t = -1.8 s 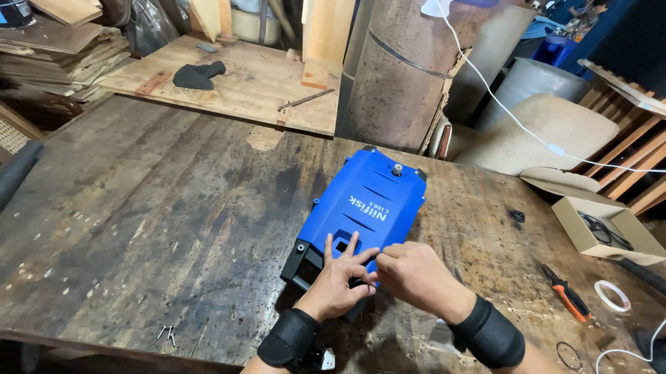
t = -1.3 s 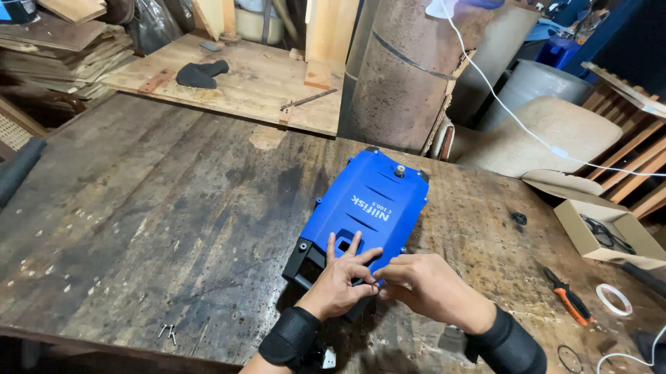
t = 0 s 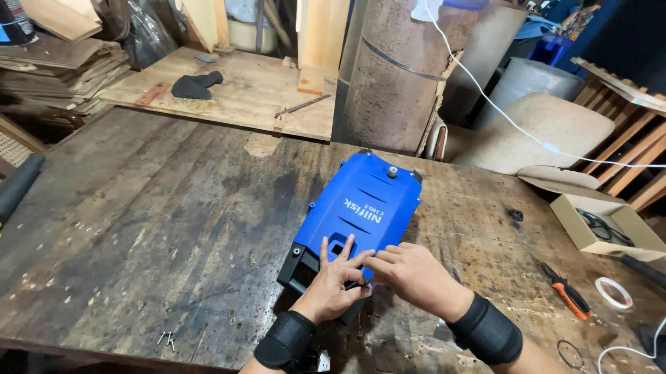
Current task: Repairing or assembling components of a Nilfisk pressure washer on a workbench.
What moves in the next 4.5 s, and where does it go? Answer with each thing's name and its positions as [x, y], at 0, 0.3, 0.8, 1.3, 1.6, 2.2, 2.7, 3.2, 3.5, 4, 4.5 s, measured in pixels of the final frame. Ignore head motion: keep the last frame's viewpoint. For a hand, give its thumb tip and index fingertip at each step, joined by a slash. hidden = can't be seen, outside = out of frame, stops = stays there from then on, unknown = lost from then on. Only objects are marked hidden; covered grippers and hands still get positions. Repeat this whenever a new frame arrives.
blue Nilfisk pressure washer: [355, 221] [355, 222] [352, 221] [355, 221] [355, 221] [355, 221] [355, 222] [357, 221] [358, 222] [371, 220] [378, 231]
small metal hex key: [369, 278] [369, 279] [367, 280] [367, 280] [366, 279] [365, 279] [365, 281] [363, 283] [369, 280] [425, 254] [471, 316]
left hand: [369, 294]/[363, 294] [367, 292]/[366, 293] [366, 291]/[364, 291] [366, 293]/[364, 293] [368, 295]/[365, 293] [367, 293]/[363, 293] [365, 296]/[362, 296] [361, 301]/[355, 297] [363, 294]/[361, 290] [371, 312]/[370, 296] [417, 318]/[416, 290]
right hand: [373, 284]/[367, 266] [369, 278]/[386, 280] [378, 294]/[366, 277] [366, 293]/[370, 285] [356, 267]/[365, 277] [379, 283]/[356, 266] [375, 283]/[358, 265] [361, 288]/[377, 284] [373, 283]/[377, 279] [438, 254]/[440, 259] [487, 324]/[478, 323]

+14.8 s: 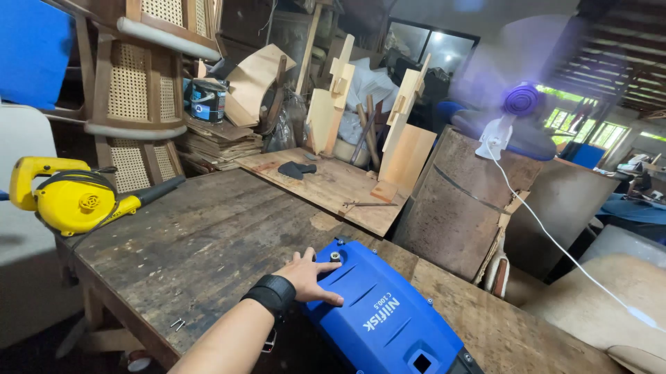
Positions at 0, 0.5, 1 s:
blue Nilfisk pressure washer: [385, 313] [378, 309] [342, 359]
left hand: [338, 308]/[338, 266] [322, 297]/[327, 258] [301, 328]/[293, 295]

